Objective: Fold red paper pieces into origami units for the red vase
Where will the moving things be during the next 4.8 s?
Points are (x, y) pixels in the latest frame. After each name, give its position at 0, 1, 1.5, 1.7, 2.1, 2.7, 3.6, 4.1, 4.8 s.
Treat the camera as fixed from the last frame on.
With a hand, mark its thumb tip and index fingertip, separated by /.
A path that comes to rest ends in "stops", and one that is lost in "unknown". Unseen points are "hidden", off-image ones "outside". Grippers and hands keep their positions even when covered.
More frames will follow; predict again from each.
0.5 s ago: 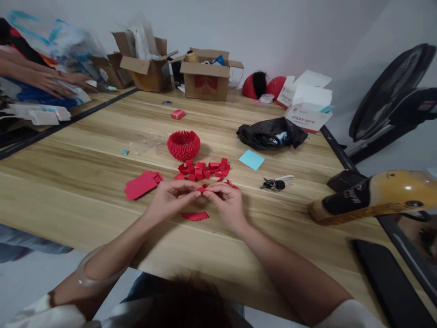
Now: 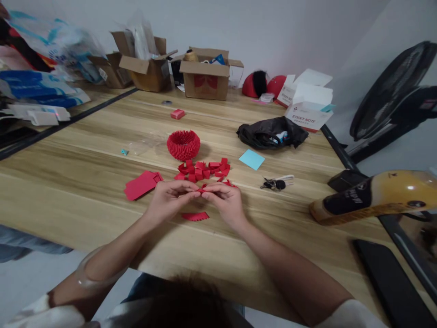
red strip of nested origami units: (195, 217) (195, 218) (204, 193) (207, 190) (208, 191) (208, 191) (213, 192) (211, 194) (210, 195)
small red triangular origami unit: (201, 190) (190, 179) (194, 184) (197, 185) (199, 188) (198, 188) (199, 190) stops
left hand: (201, 195)/(198, 193) (193, 182)/(190, 179) (195, 188)/(192, 182) (196, 189)/(195, 184) (198, 192)/(195, 185) (199, 193)/(197, 186) (200, 195)/(203, 188) (201, 196)/(202, 190) (202, 193)/(204, 195)
right hand: (203, 195)/(202, 192) (187, 227)/(187, 216) (203, 195)/(197, 191) (206, 190)/(203, 187) (205, 191)/(202, 188) (207, 189)/(204, 191) (206, 193)/(203, 191) (205, 195)/(199, 194) (201, 197)/(198, 190)

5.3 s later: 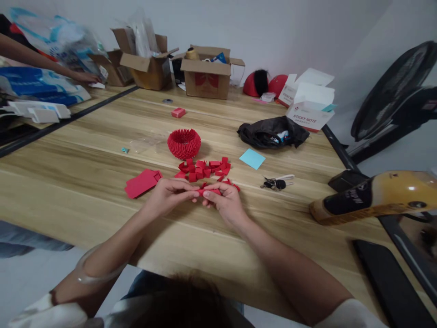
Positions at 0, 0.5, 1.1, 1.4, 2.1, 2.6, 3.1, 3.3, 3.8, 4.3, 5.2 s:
red strip of nested origami units: (210, 192) (207, 193) (206, 194) (200, 201) (199, 208) stops
small red paper piece: hidden (205, 186) (205, 186) (207, 187) (199, 193) (201, 188) (195, 185) (198, 189) (200, 188) (200, 188) (204, 182)
left hand: (203, 196)/(199, 199) (202, 197)/(199, 202) (201, 199)/(201, 198) (192, 197)/(192, 199) (202, 198)/(204, 192) (202, 194)/(202, 186) (196, 184)/(193, 172) (199, 188)/(200, 184) (201, 192)/(203, 185) (204, 194)/(205, 186) (201, 192)/(193, 177)
right hand: (203, 193)/(204, 191) (201, 196)/(203, 194) (200, 196)/(202, 194) (212, 188)/(206, 188) (206, 192)/(198, 193) (205, 194)/(202, 183) (206, 194)/(198, 194) (203, 195)/(195, 194) (203, 190)/(205, 192) (205, 189)/(208, 193) (201, 192)/(209, 190)

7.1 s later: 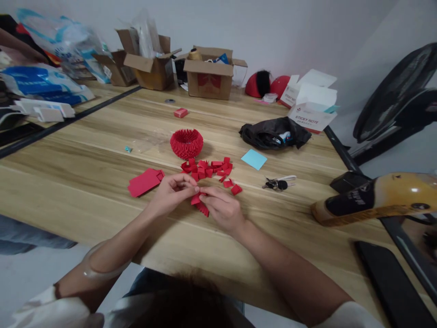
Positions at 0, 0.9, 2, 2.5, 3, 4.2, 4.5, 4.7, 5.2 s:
small red paper piece: (196, 198) (198, 196) (202, 188) (201, 184) (203, 186) (203, 186) (203, 187) (204, 188) (202, 194)
left hand: (200, 190)/(196, 189) (204, 191)/(195, 190) (203, 191)/(198, 187) (201, 189)/(196, 185) (202, 189)/(201, 184) (205, 194)/(204, 189) (205, 194)/(204, 190) (205, 194)/(203, 191) (206, 197)/(206, 194)
right hand: (203, 201)/(194, 203) (202, 194)/(203, 193) (203, 193)/(205, 193) (207, 191)/(206, 187) (206, 192)/(206, 187) (205, 193)/(207, 194) (201, 196)/(204, 202) (209, 187)/(208, 194) (206, 190)/(206, 190)

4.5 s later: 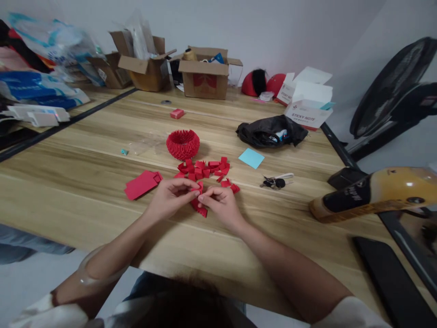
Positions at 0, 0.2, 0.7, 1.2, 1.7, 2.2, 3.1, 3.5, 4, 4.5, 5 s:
right hand: (198, 197)/(201, 203) (206, 188)/(205, 194) (203, 191)/(203, 191) (204, 188)/(205, 191) (203, 191)/(204, 192) (204, 193)/(206, 194) (201, 193)/(204, 191) (201, 195)/(204, 193) (203, 188)/(202, 189) (201, 192)/(204, 195) (202, 195)/(207, 195)

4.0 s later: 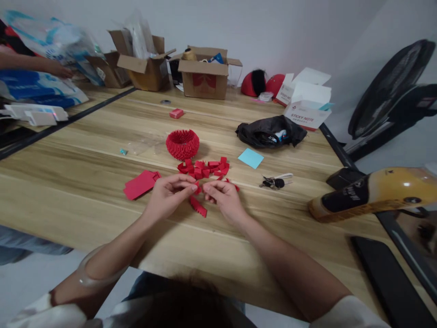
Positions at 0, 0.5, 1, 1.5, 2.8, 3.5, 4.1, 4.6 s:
left hand: (200, 189)/(196, 184) (199, 190)/(197, 186) (200, 189)/(199, 193) (199, 189)/(198, 190) (197, 191)/(194, 189) (198, 190)/(193, 186) (202, 194)/(196, 190) (200, 193)/(195, 190)
right hand: (203, 188)/(202, 189) (200, 192)/(203, 195) (202, 195)/(207, 195) (203, 195)/(204, 194) (202, 198)/(194, 200) (204, 190)/(203, 192) (201, 191)/(201, 194) (203, 189)/(203, 189)

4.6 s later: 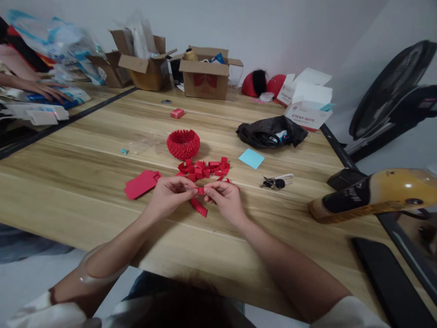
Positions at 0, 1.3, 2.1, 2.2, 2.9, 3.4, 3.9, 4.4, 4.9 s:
left hand: (200, 193)/(196, 190) (199, 197)/(199, 197) (199, 193)/(192, 193) (199, 193)/(193, 193) (201, 192)/(195, 191) (200, 191)/(193, 190) (200, 193)/(192, 192) (203, 195)/(200, 189) (203, 193)/(207, 189)

